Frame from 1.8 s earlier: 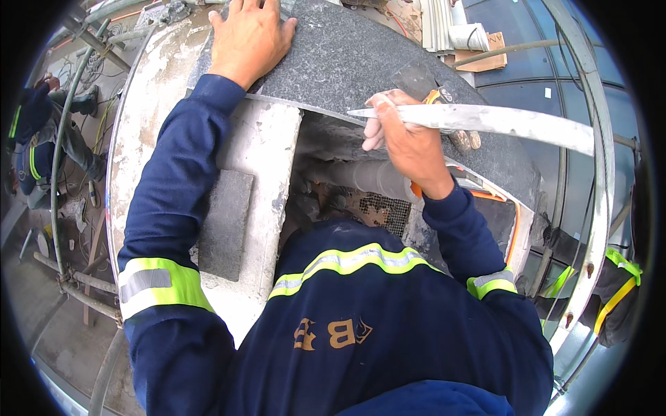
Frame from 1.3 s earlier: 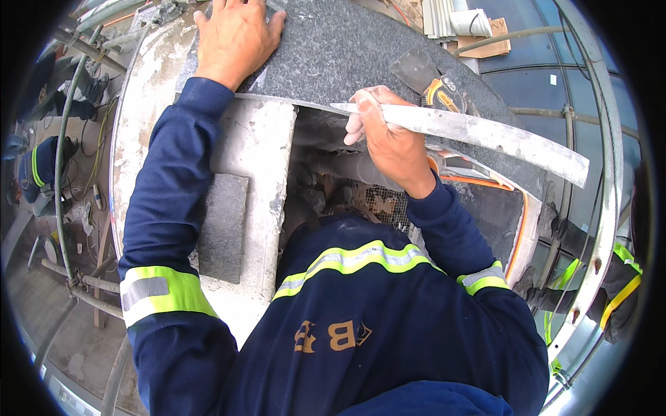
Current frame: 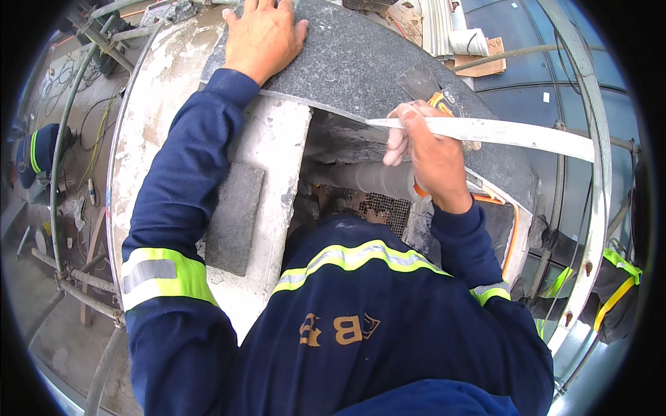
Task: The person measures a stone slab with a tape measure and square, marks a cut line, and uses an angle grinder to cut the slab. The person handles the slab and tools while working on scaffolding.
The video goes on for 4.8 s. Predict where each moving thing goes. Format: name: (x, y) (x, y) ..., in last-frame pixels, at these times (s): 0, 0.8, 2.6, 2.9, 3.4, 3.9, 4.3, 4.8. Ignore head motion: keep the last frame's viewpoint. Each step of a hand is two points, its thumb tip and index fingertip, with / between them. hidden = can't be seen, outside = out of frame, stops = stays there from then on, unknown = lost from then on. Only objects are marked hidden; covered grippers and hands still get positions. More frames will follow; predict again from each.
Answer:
short pointed metal strip: (489, 131) (466, 192) (393, 77) (550, 190) (549, 142) (413, 37) (416, 49) (441, 17)
long aluminium straightedge: hidden hidden hidden hidden (463, 47) (463, 47) (415, 19) (447, 13)
left hand: (298, 23)/(279, 11) (306, 26)/(285, 13) outside/(118, 4) (152, 50)/(141, 62) (377, 32)/(372, 9) (371, 45)/(351, 19) (364, 49)/(348, 28) (365, 48)/(361, 28)
right hand: (406, 110)/(390, 123) (422, 156)/(402, 160) (335, 77)/(308, 103) (508, 174)/(479, 177) (526, 120)/(516, 115) (427, 56)/(425, 54) (420, 66)/(420, 69) (451, 27)/(450, 27)

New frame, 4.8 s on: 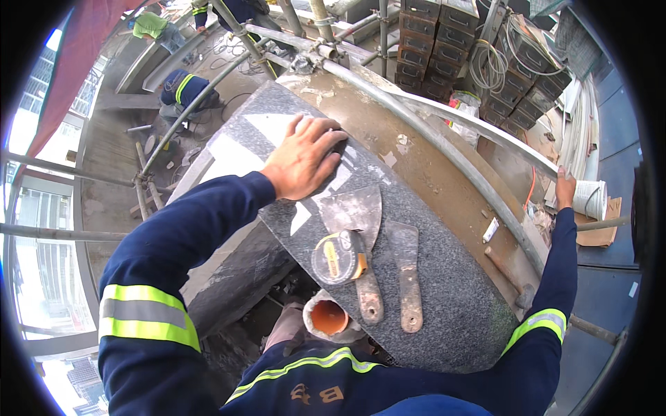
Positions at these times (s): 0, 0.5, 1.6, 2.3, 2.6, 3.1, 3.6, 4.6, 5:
short pointed metal strip: (540, 147) (561, 38) hidden (221, 285) (217, 262) (207, 269) (207, 293) (210, 288) (211, 287)
long aluminium straightedge: (479, 125) (471, 92) (171, 299) (249, 178) (271, 165) (270, 163) (272, 182) stops
left hand: (334, 158)/(345, 136) (350, 154)/(354, 132) (385, 96)/(416, 96) (241, 193)/(259, 158) (252, 123)/(262, 96) (270, 90)/(263, 70) stops

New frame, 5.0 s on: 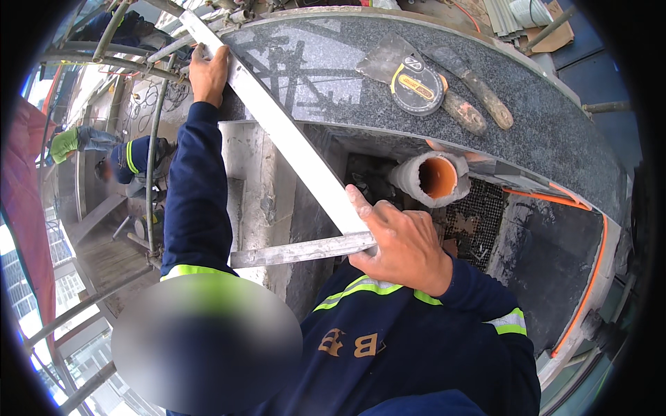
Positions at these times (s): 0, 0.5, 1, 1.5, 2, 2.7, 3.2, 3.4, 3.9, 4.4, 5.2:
short pointed metal strip: (307, 250) (307, 251) (306, 251) (305, 254) (303, 255) (308, 254) (309, 253) (309, 251) (399, 150) (343, 179) (346, 185)
left hand: (224, 46)/(203, 47) (225, 46)/(201, 48) (225, 45)/(200, 47) (216, 50)/(201, 45) (217, 50)/(202, 44) (225, 48)/(211, 45) (226, 48)/(218, 45) (225, 47)/(208, 46) (227, 47)/(219, 45) (225, 45)/(203, 45) (224, 49)/(202, 44)
right hand: (360, 253)/(354, 187) (356, 253)/(354, 187) (358, 253)/(354, 187) (358, 255)/(351, 186) (357, 255)/(351, 187) (357, 253)/(354, 185) (360, 254)/(356, 185) (360, 253)/(356, 187) (416, 201)/(410, 170) (367, 233)/(361, 203) (365, 235)/(363, 208)

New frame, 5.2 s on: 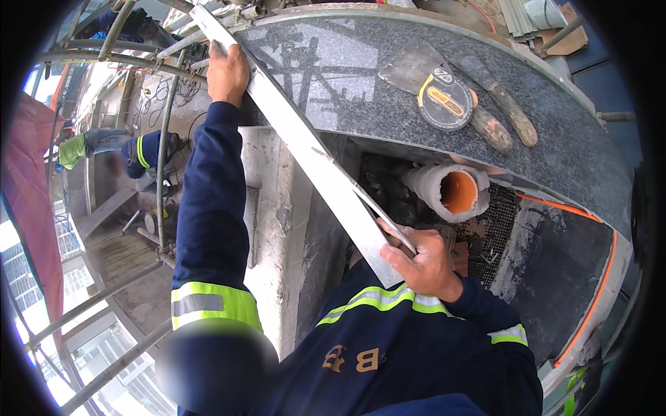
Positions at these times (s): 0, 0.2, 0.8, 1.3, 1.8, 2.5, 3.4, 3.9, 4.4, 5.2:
short pointed metal strip: (366, 198) (372, 194) (508, 177) (467, 156) (406, 195) (481, 172) (417, 185) (332, 226) (378, 218) (338, 215)
long aluminium straightedge: (300, 140) (300, 139) (314, 138) (309, 139) (293, 131) (303, 138) (299, 132) (297, 116) (309, 57) (272, 81)
left hand: (236, 47)/(213, 42) (238, 45)/(214, 40) (238, 44)/(215, 44) (240, 42)/(213, 42) (236, 45)/(213, 44) (232, 50)/(216, 43) (235, 54)/(217, 46) (241, 47)/(221, 44) (238, 38)/(249, 31) (239, 40)/(251, 38)
right hand: (384, 250)/(382, 222) (388, 250)/(384, 224) (442, 218)/(434, 191) (408, 224)/(406, 184) (386, 263)/(378, 223) (425, 220)/(410, 188) (339, 130)/(329, 102) (315, 177)/(325, 135) (372, 174)/(385, 145) (328, 181)/(342, 151)

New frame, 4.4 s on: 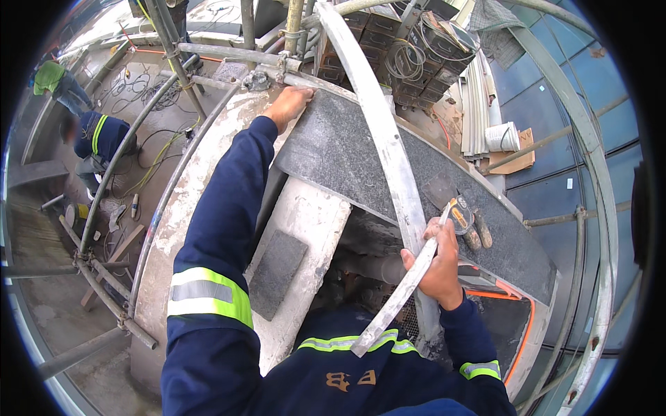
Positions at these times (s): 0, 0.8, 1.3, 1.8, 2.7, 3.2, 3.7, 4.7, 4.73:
short pointed metal strip: (408, 283) (380, 279) (365, 279) (392, 283) (407, 357) (401, 362) stops
long aluminium straightedge: (392, 156) (353, 157) (332, 187) (334, 192) (341, 208) (341, 213) stops
left hand: (307, 91)/(312, 89) (304, 92)/(309, 96) (286, 78)/(296, 88) (283, 77)/(288, 83) (284, 75)/(289, 82) (284, 72)/(287, 77) stops
right hand: (406, 253)/(427, 236) (372, 252)/(394, 232) (356, 255)/(375, 234) (373, 276)/(395, 247) (406, 317)/(413, 316) (392, 326)/(406, 328) stops

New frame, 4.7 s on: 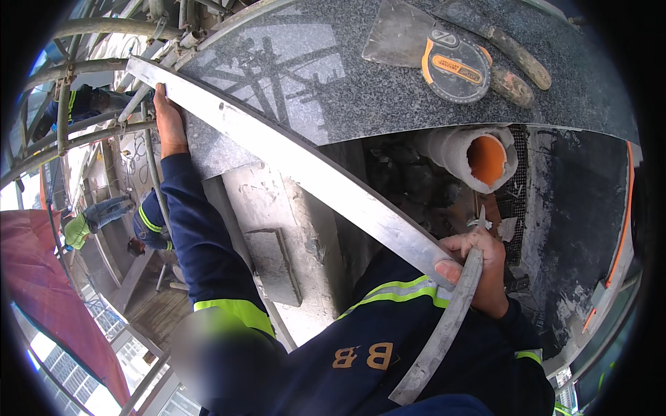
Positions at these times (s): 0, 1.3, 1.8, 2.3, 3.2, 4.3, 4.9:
short pointed metal strip: (450, 320) (435, 306) (477, 305) outside (140, 47) (264, 0) (175, 31)
long aluminium straightedge: (297, 163) (296, 156) (287, 154) (290, 129) (294, 141) (299, 145) (302, 149)
left hand: (156, 87)/(171, 77) (178, 89)/(170, 79) (177, 88)/(165, 82) (180, 91)/(170, 88) (185, 81)/(173, 80) (181, 82)/(172, 82) (188, 79)/(178, 81)
right hand: (436, 269)/(463, 259) (433, 261)/(453, 250) (474, 246)/(482, 229) (123, 25)/(147, 24) (156, 40)/(167, 42) (200, 62)/(207, 68) (170, 61)/(178, 59)

